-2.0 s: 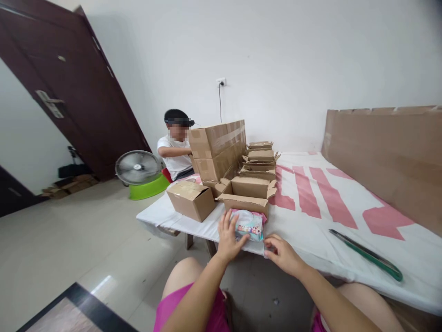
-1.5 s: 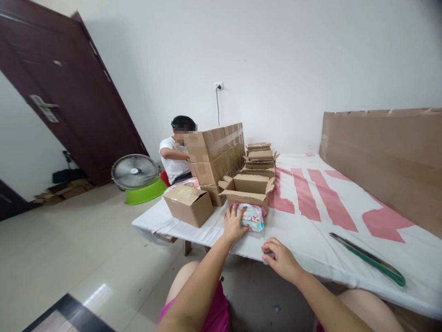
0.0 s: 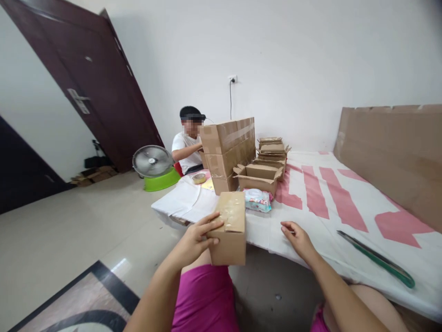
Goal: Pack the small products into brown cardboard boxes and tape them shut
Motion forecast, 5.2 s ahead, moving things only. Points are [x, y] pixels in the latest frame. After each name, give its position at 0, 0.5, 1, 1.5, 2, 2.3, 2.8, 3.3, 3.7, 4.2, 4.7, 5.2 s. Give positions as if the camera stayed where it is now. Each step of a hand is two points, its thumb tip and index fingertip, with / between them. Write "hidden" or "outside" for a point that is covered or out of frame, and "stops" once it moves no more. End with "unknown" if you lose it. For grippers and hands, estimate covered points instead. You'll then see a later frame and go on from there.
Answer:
taped cardboard box with a packet inside: [229, 227] [278, 220] [283, 223] [279, 223] [281, 224] [280, 224] [282, 225] [280, 223] [281, 224] stops
green utility knife: [377, 258] [377, 258] [377, 258] [366, 257] [288, 197] [285, 197] [361, 231] [367, 260] [370, 262] [367, 263] [359, 256] [354, 256]
left hand: [218, 237]/[223, 221] [247, 205]/[252, 198] [258, 208]/[254, 209] [259, 209]/[261, 212] [259, 208]/[263, 208] [259, 207]/[262, 209] [260, 207]/[265, 209] [259, 213]/[261, 212] [249, 217]/[260, 226] [255, 219]/[261, 225] stops
right hand: [282, 227]/[280, 224] [305, 223]/[309, 215] [332, 216]/[320, 221] [359, 247]/[356, 239] [294, 202]/[281, 197] [286, 205]/[280, 203] [360, 227]/[348, 213] [359, 247]/[354, 231] [361, 248]/[352, 236] [348, 241]/[350, 243] [352, 237]/[353, 239] [355, 232]/[356, 234]

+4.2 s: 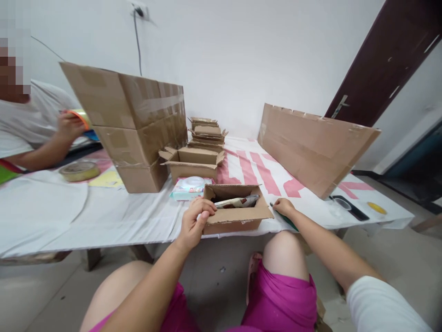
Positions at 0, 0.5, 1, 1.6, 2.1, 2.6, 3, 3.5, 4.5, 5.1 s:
scrap of clear tape: hidden hidden hidden hidden hidden [275, 198] [280, 198] [276, 201] [314, 246] hidden
left hand: [208, 212]/[213, 217] [208, 211]/[214, 216] [208, 211]/[214, 216] [208, 211]/[214, 216] [207, 212]/[214, 216] [213, 216]/[218, 216] [212, 217]/[215, 214] [286, 246]/[291, 233] [279, 235]/[285, 223] [277, 237]/[286, 225]
right hand: [273, 207]/[274, 207] [275, 203]/[276, 204] [277, 199]/[277, 200] [269, 200]/[270, 199] [274, 200]/[272, 203] [279, 195]/[277, 196] [282, 198]/[279, 197] [274, 196]/[273, 196] [320, 244]/[321, 246] unknown

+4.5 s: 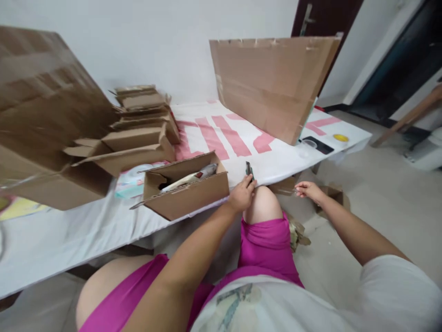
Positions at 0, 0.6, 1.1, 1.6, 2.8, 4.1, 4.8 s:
taped cardboard box with a packet inside: [185, 186] [185, 186] [185, 186] [186, 189] [191, 190] [196, 186] [198, 185]
green utility knife: [249, 174] [250, 175] [248, 179] [228, 185] stops
left hand: [252, 194]/[256, 182] [251, 196]/[257, 183] [257, 205]/[261, 185] [159, 204]/[156, 186] [149, 192]/[167, 175] [151, 189]/[169, 176] [151, 189]/[169, 175]

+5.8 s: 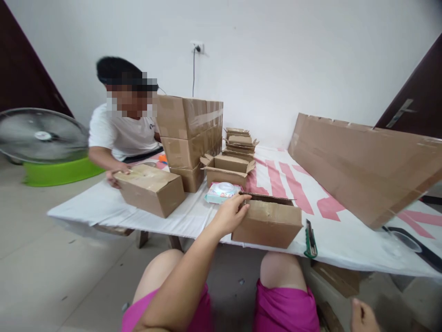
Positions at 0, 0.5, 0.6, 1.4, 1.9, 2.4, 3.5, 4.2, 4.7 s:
taped cardboard box with a packet inside: [267, 221] [268, 223] [268, 223] [266, 228] [267, 242] [269, 244] stops
left hand: [247, 205]/[251, 197] [251, 217]/[250, 201] [251, 223]/[248, 190] [248, 242]/[247, 213] [251, 230]/[253, 212] [251, 223]/[252, 213] stops
right hand: [356, 294]/[356, 300] [318, 214]/[316, 210] [297, 211]/[298, 198] [277, 243]/[276, 237] [287, 258]/[280, 251] [276, 215]/[273, 215] [273, 213]/[271, 216] [275, 214]/[274, 216] [296, 199]/[294, 198]

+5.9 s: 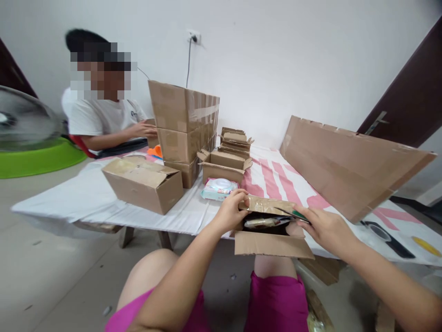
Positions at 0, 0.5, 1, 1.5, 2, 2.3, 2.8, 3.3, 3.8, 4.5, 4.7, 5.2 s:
green utility knife: [302, 218] [284, 220] [278, 216] [274, 210] [279, 222] [276, 221] [278, 218] [266, 202] [263, 199] stops
right hand: [301, 221]/[295, 209] [290, 224]/[278, 209] [285, 221]/[274, 208] [286, 218]/[273, 204] [279, 226]/[274, 213] [276, 225]/[272, 212] [277, 223]/[274, 212] [261, 217]/[264, 206] [261, 213]/[260, 209] [260, 213]/[261, 209] [261, 211]/[261, 210] [264, 209]/[266, 210]

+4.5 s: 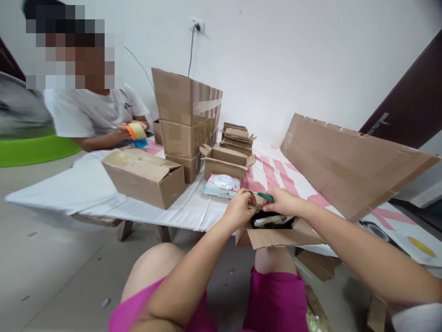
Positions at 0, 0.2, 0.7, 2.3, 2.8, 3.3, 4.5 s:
green utility knife: [267, 197] [266, 197] [266, 196] hidden hidden [327, 300] [325, 233]
left hand: [255, 210]/[255, 205] [255, 210]/[255, 205] [255, 211]/[254, 206] [252, 208]/[254, 203] [255, 206]/[255, 201] [248, 190]/[245, 189] [256, 217]/[252, 189]

